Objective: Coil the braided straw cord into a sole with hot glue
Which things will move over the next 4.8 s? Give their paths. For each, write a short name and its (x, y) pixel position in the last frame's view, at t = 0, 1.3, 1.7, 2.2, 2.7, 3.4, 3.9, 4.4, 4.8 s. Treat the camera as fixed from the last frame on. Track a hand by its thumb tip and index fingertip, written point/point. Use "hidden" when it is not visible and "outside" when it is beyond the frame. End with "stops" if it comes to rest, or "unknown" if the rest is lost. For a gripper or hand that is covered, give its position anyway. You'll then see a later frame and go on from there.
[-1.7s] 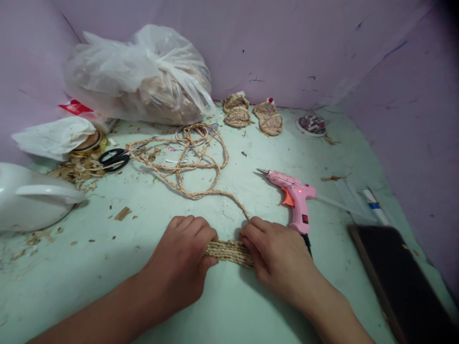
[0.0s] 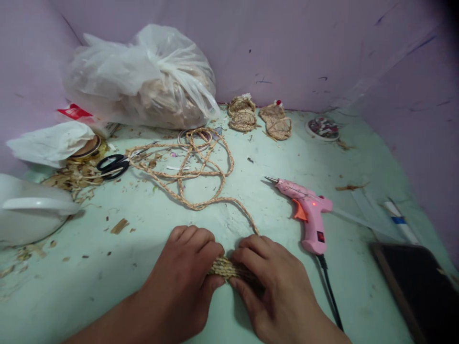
coiled straw sole: (227, 269) (232, 271) (241, 274) (238, 273) (234, 277) (231, 271) (228, 272) stops
braided straw cord: (191, 172) (191, 172) (193, 171) (194, 170) (195, 170) (196, 173) (195, 173) (190, 170) (245, 156)
left hand: (215, 270)/(219, 271) (224, 275)/(232, 265) (229, 277)/(235, 274) (228, 276)/(238, 272) (222, 275)/(234, 276) (218, 277)/(229, 274) (216, 278)/(227, 272) (216, 286)/(222, 277) (216, 285)/(223, 277)
right hand: (236, 279)/(229, 270) (247, 281)/(242, 270) (269, 277)/(258, 246) (262, 258)/(252, 258) (269, 242)/(260, 243) (278, 256)/(252, 245) (269, 248)/(254, 249) (363, 79)/(374, 81) (325, 60)/(324, 44)

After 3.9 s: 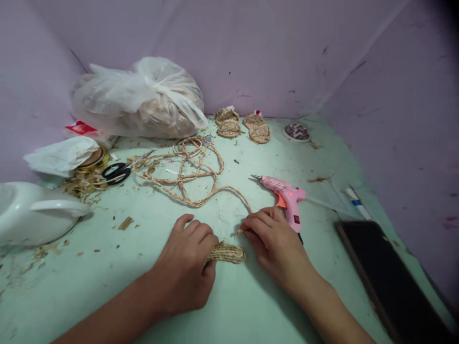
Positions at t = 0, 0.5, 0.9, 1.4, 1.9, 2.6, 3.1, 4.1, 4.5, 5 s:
coiled straw sole: (219, 252) (219, 255) (219, 254) (218, 254) (218, 246) (220, 247) (219, 233) (235, 237) (211, 243) (215, 237)
braided straw cord: (189, 175) (185, 172) (232, 159) stops
left hand: (210, 258)/(219, 253) (210, 264)/(215, 257) (210, 263)/(216, 257) (208, 262)/(216, 257) (206, 253)/(212, 248) (208, 255)/(214, 253) (205, 231)/(206, 225) (223, 255)/(220, 238) (204, 258)/(209, 244) (204, 244)/(207, 250)
right hand: (252, 231)/(241, 233) (287, 105)/(291, 107) (280, 85)/(279, 74) (229, 268)/(219, 246) (235, 250)/(223, 230) (236, 251)/(221, 236) (244, 241)/(231, 230) (238, 254)/(231, 219) (242, 240)/(239, 223) (233, 242)/(219, 243)

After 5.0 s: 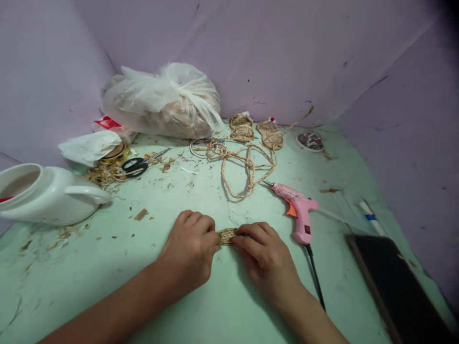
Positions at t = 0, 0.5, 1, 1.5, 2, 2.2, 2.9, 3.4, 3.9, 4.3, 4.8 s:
coiled straw sole: (225, 236) (225, 236) (225, 235) (226, 236) (221, 239) (220, 241) (223, 245) (187, 211) (185, 205) (220, 232) (224, 233)
left hand: (215, 241)/(217, 247) (220, 245)/(217, 250) (217, 243)/(223, 243) (216, 242)/(218, 246) (212, 244)/(218, 234) (201, 238)/(209, 227) (217, 253)/(214, 244) (178, 209)/(180, 216) (179, 211)/(175, 208) (206, 242)/(213, 234) (213, 238)/(216, 246)
right hand: (243, 242)/(229, 242) (242, 243)/(236, 238) (244, 240)/(239, 224) (253, 230)/(245, 217) (246, 243)/(239, 220) (242, 245)/(237, 222) (236, 244)/(232, 222) (244, 239)/(239, 217) (243, 239)/(239, 224) (240, 242)/(235, 221) (237, 237)/(224, 222)

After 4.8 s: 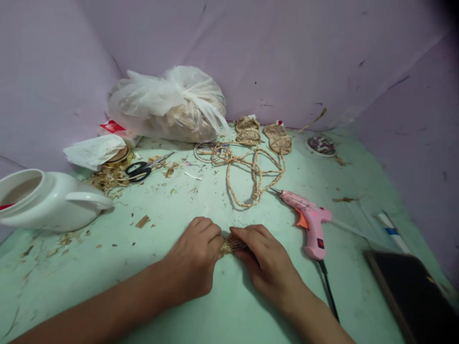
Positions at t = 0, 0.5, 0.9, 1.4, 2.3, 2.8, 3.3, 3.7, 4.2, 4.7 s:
coiled straw sole: (229, 246) (229, 245) (224, 246) (235, 261) (240, 253) (243, 254) (240, 254) (241, 253) (242, 253) (236, 252)
left hand: (217, 251)/(220, 259) (219, 253)/(223, 252) (205, 252)/(208, 242) (210, 258)/(222, 253) (231, 256)/(238, 248) (234, 255)/(239, 259) (229, 257)/(235, 253) (231, 257)/(236, 255) (232, 261)/(236, 264) (224, 257)/(232, 254)
right hand: (244, 250)/(229, 233) (241, 248)/(230, 237) (251, 256)/(244, 228) (270, 239)/(266, 222) (248, 263)/(248, 230) (248, 261)/(243, 237) (252, 263)/(251, 233) (253, 264)/(249, 238) (254, 265)/(245, 234) (254, 264)/(246, 234)

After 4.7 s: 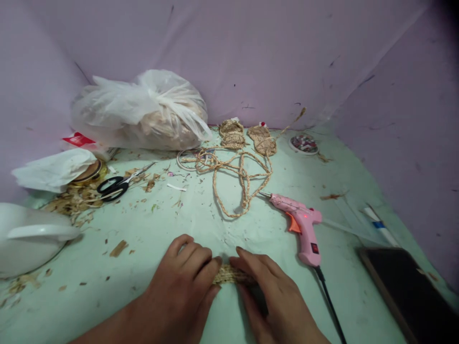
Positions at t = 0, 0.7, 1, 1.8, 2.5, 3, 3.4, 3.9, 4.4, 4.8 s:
coiled straw sole: (226, 275) (228, 274) (229, 279) (185, 232) (151, 200) (149, 196) (123, 210) stops
braided straw cord: (241, 175) (241, 175) (241, 175) (235, 168) (244, 71) (265, 12) outside (274, 148) (306, 168) (300, 192)
left hand: (215, 281)/(223, 276) (217, 282)/(226, 276) (221, 286)/(227, 264) (180, 236)/(189, 232) (156, 205)/(156, 198) (173, 201)/(170, 185) (250, 201)/(259, 187) (208, 201)/(212, 201) (213, 262)/(213, 268) (218, 131)/(217, 136)
right hand: (248, 283)/(235, 251) (246, 285)/(231, 252) (261, 274)/(250, 250) (241, 213)/(231, 221) unknown

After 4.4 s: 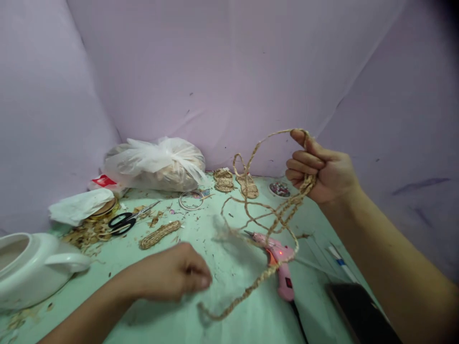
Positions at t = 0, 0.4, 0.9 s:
braided straw cord: (276, 212) (269, 232) (241, 183)
left hand: (207, 284)/(206, 290) (214, 191)/(213, 190) (206, 180)/(201, 184)
right hand: (303, 142)/(299, 134) (299, 130)/(295, 112) (312, 132)/(316, 122)

